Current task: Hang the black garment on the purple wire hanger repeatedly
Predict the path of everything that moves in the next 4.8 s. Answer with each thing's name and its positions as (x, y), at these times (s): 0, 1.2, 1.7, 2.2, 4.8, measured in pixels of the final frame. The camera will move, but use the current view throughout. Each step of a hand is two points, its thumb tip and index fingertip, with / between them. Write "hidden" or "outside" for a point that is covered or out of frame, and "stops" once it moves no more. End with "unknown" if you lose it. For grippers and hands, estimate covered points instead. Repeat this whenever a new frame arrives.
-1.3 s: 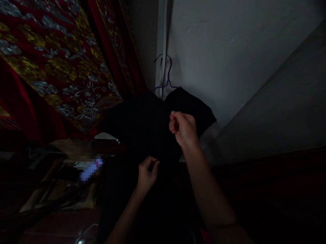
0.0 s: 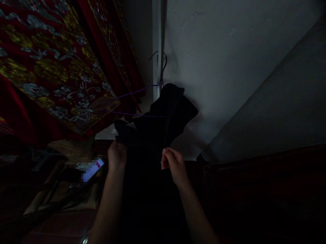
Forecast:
black garment: (150, 169) (158, 175) (152, 173) (156, 174) (165, 171)
purple wire hanger: (160, 84) (160, 84) (160, 84) (160, 84) (146, 100)
left hand: (117, 131)/(119, 139) (141, 161)/(143, 162) (120, 135)/(115, 141) (131, 126)/(123, 130) (147, 99)/(157, 106)
right hand: (163, 147)/(163, 157) (179, 109)/(184, 117) (182, 113)/(182, 119) (190, 112)/(192, 120) (181, 192)/(168, 158)

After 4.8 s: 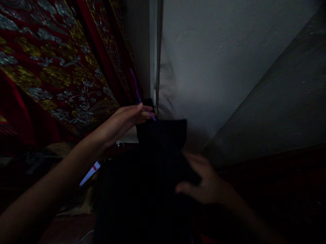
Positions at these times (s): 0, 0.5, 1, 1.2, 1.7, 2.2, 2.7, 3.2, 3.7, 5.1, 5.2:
black garment: (158, 173) (136, 180) (150, 151) (151, 161) (150, 160) (149, 159) (147, 161) (147, 161) (149, 161) (146, 173) (147, 177)
purple wire hanger: (143, 106) (117, 129) (148, 65) (148, 89) stops
left hand: (142, 105)/(152, 112) (115, 133)/(116, 140) (139, 134)/(145, 120) (148, 153)/(150, 150) (154, 166)/(144, 150) (154, 169)/(152, 161) (158, 166)/(158, 166) (151, 147)/(151, 140) (145, 113)/(148, 116) unknown
right hand: (172, 193)/(162, 161) (166, 141)/(163, 144) (198, 91)/(194, 98) (198, 110)/(195, 113) (162, 162)/(162, 165) (156, 165)/(158, 173) (161, 141)/(161, 146) (160, 112)/(158, 118) (152, 117)/(154, 123) (156, 156)/(158, 162) (159, 155)/(160, 161)

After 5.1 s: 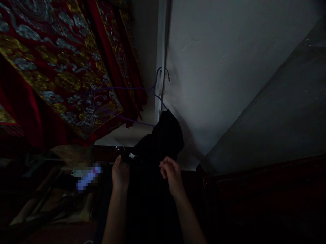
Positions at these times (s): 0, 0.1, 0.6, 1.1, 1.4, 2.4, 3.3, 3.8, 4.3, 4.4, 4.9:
black garment: (150, 180) (151, 183) (155, 198) (149, 186) (148, 184) (151, 173) (156, 168) (165, 159) (159, 160) (160, 161) (161, 154)
purple wire hanger: (153, 92) (153, 92) (153, 92) (153, 92) (153, 92) (159, 95) (158, 96) (160, 94) (158, 94) (159, 94) (150, 83)
right hand: (161, 161)/(162, 168) (163, 161)/(165, 167) (153, 172)/(148, 162) (167, 119)/(163, 116) (167, 122)/(165, 125) (170, 130)/(167, 133) (185, 113)/(188, 111) unknown

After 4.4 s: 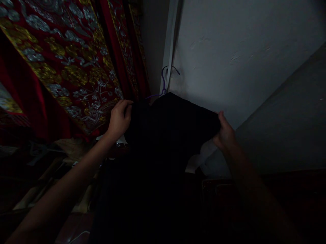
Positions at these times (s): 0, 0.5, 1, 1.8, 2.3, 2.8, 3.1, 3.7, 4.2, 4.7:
black garment: (160, 159) (162, 153) (160, 171) (139, 186) (173, 151) (162, 162) (147, 165) (146, 167) (153, 169) (151, 165)
purple wire hanger: (164, 92) (156, 81) (138, 109) (137, 125) (206, 69) (170, 94) stops
left hand: (131, 107)/(136, 105) (142, 95)/(150, 89) (137, 114)/(135, 115) (153, 119)/(160, 130) (129, 138)/(146, 141) (138, 154)/(137, 153) (142, 167)/(139, 165) (137, 166)/(131, 160) (156, 169)/(156, 162) (156, 168)/(156, 169)
right hand: (221, 111)/(208, 112) (227, 90)/(222, 91) (209, 136)/(199, 137) (175, 131)/(171, 130) (246, 115)/(231, 115) unknown

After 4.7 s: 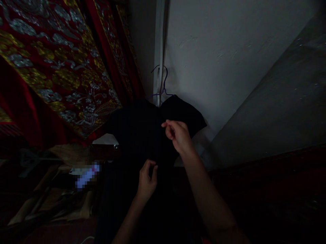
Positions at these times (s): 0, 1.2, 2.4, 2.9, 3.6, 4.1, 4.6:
black garment: (150, 163) (153, 160) (153, 162) (147, 163) (156, 174) (156, 192) (161, 183)
left hand: (156, 165)/(156, 167) (150, 107)/(150, 107) (156, 116)/(155, 119) (120, 94)/(120, 101) (133, 145)/(137, 147) (160, 154)/(162, 151) (153, 171)/(150, 172)
right hand: (166, 121)/(163, 127) (165, 123)/(162, 132) (156, 116)/(157, 121) (153, 129)/(154, 132) (168, 158)/(168, 162) (160, 155)/(156, 153) (175, 138)/(177, 142)

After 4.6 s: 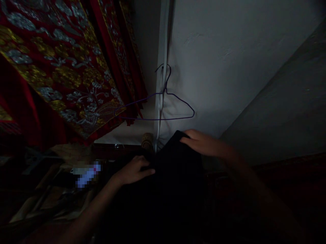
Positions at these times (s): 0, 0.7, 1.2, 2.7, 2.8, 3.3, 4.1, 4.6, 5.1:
black garment: (163, 186) (153, 182) (158, 180) (167, 168) (170, 167) (149, 189) (160, 151) (160, 164) (155, 168)
purple wire hanger: (166, 92) (166, 92) (173, 91) (166, 91) (166, 91) (141, 125) (158, 66) (161, 94) (161, 94)
left hand: (154, 173)/(151, 174) (130, 155)/(124, 158) (139, 115)/(141, 113) (143, 118)/(142, 112) (142, 115)/(142, 109) (148, 128)/(155, 127) (140, 129)/(144, 119) (157, 160)/(158, 159) (157, 169)/(157, 162)
right hand: (178, 140)/(179, 144) (180, 122)/(185, 131) (183, 132)/(178, 133) unknown

